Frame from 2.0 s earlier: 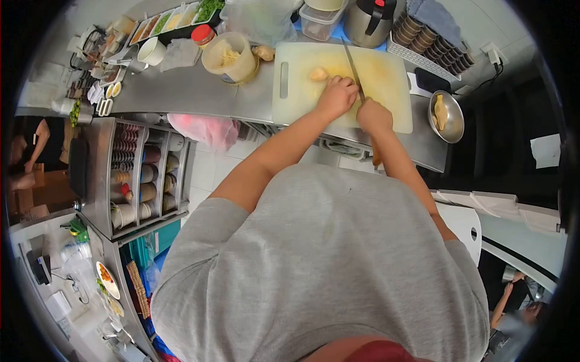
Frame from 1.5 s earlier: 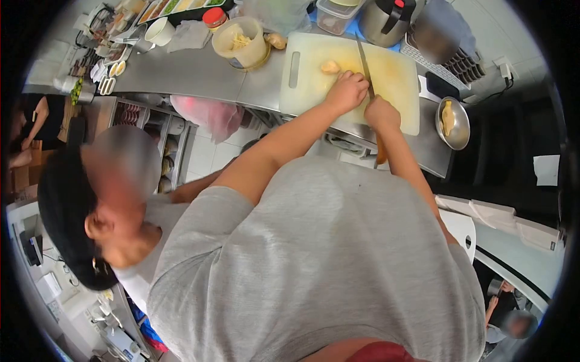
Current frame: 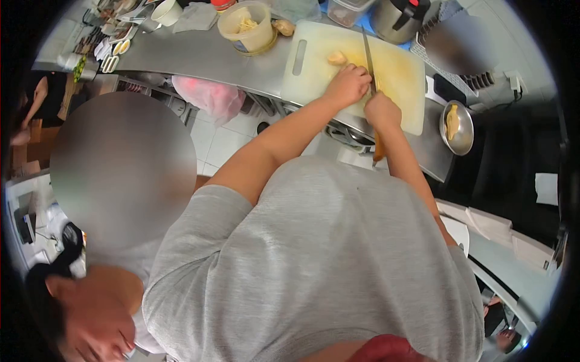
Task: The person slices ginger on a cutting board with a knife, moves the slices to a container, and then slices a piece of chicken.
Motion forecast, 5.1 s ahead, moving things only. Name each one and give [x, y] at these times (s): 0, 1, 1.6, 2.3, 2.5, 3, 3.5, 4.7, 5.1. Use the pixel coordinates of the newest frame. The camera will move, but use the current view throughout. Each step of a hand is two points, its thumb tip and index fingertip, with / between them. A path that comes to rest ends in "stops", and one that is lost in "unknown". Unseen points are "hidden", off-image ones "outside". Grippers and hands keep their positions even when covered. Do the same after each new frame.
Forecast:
white plastic cutting board: [356, 75] [356, 75] [356, 75] [356, 75] [356, 75] [356, 75] [356, 75] [360, 75] [366, 84]
left hand: [365, 88]/[366, 85] [366, 84]/[366, 82] [365, 85]/[365, 83] [362, 86]/[364, 83] [363, 83]/[365, 81] [362, 83]/[363, 80] [360, 83]/[362, 81] [312, 72]/[306, 67] [328, 86]/[324, 77]
right hand: [374, 102]/[375, 103] [375, 98]/[376, 102] [371, 101]/[370, 104] [372, 99]/[371, 102] [373, 95]/[373, 98] [371, 95]/[372, 98] [364, 94]/[367, 100] [372, 102]/[372, 105] [377, 118]/[377, 117]

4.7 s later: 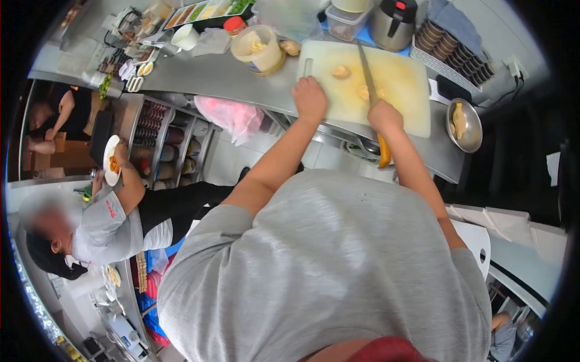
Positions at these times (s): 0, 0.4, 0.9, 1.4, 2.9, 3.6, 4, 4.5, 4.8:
large knife with orange handle: [372, 95] [378, 104] [378, 107] [378, 103] [373, 102] [372, 102] stops
bunch of ginger slices: [370, 92] [370, 92] [382, 100] stops
left hand: [318, 86]/[312, 82] [333, 97]/[328, 89] [369, 101]/[370, 99] [368, 99]/[369, 96] [366, 100]/[366, 99] stops
right hand: [376, 109]/[377, 112] [382, 124]/[382, 123] [382, 123]/[383, 124] [382, 119]/[383, 122] [375, 117]/[376, 118] [376, 117]/[377, 117] [371, 110]/[372, 112] stops

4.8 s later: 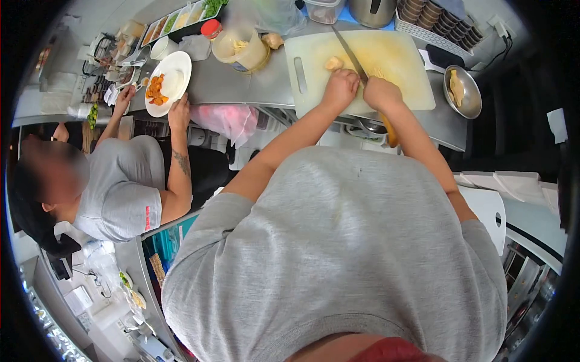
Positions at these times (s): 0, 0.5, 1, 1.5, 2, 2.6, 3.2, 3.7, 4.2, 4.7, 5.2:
large knife with orange handle: [364, 79] [363, 79] [361, 78] [360, 77] [360, 78] [360, 78] [358, 79] [357, 78] [357, 78] [382, 85] [378, 85]
left hand: [357, 82]/[358, 81] [357, 83]/[356, 81] [356, 83]/[355, 83] [354, 85]/[354, 84] [355, 86]/[353, 86] [353, 86]/[351, 87] [348, 87]/[346, 87] [351, 84]/[349, 84] [351, 84]/[348, 84] [346, 82]/[349, 72] [372, 103]/[382, 86]
right hand: [370, 90]/[370, 91] [369, 91]/[369, 93] [365, 92]/[367, 94] [362, 88]/[367, 92] [362, 89]/[367, 94] [360, 87]/[366, 92] [355, 88]/[364, 93] [360, 88]/[366, 95] [358, 92]/[362, 96] [384, 101]/[390, 91] [397, 105]/[403, 93]

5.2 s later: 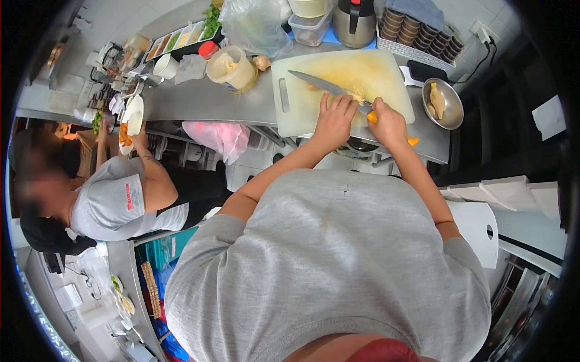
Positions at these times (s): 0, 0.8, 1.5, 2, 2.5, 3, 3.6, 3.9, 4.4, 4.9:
large knife with orange handle: [353, 101] [397, 113] [396, 119] [398, 121] [376, 113] [395, 121] [377, 134] [371, 133] [329, 98] [260, 68]
bunch of ginger slices: [354, 97] [352, 99] [353, 100] [353, 100] [353, 100] [356, 100] [349, 100] [342, 99] [286, 70] [217, 57]
left hand: [346, 119]/[355, 102] [356, 125]/[356, 117] [319, 102]/[317, 101] [317, 94]/[313, 89] [324, 74]/[354, 89] [349, 90]/[347, 81] [349, 100]/[335, 108] [348, 98]/[336, 105] [289, 64]/[281, 74] [221, 57]/[217, 60]
right hand: [373, 120]/[377, 108] [399, 127]/[405, 130] [404, 134]/[406, 141] [407, 135]/[406, 144] [387, 122]/[386, 131] [403, 132]/[404, 141] [388, 144]/[388, 153] [383, 143]/[386, 153] [343, 103]/[352, 115] [265, 69]/[276, 74]

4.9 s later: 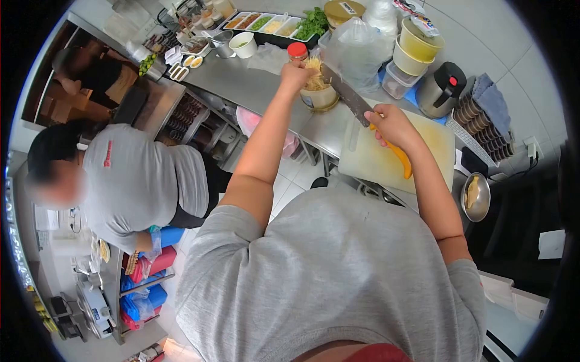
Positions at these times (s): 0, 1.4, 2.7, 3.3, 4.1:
large knife with orange handle: [361, 110] [361, 112] [434, 201] stops
bunch of ginger slices: [314, 69] [320, 84] stops
left hand: [317, 71]/[311, 71] [325, 69]/[298, 48] [360, 124]/[354, 118] [334, 73]/[328, 72] [375, 151]/[374, 147]
right hand: [366, 115]/[370, 122] [372, 116]/[377, 129] [438, 213]/[434, 221] [436, 217]/[432, 226] [440, 216]/[437, 225]

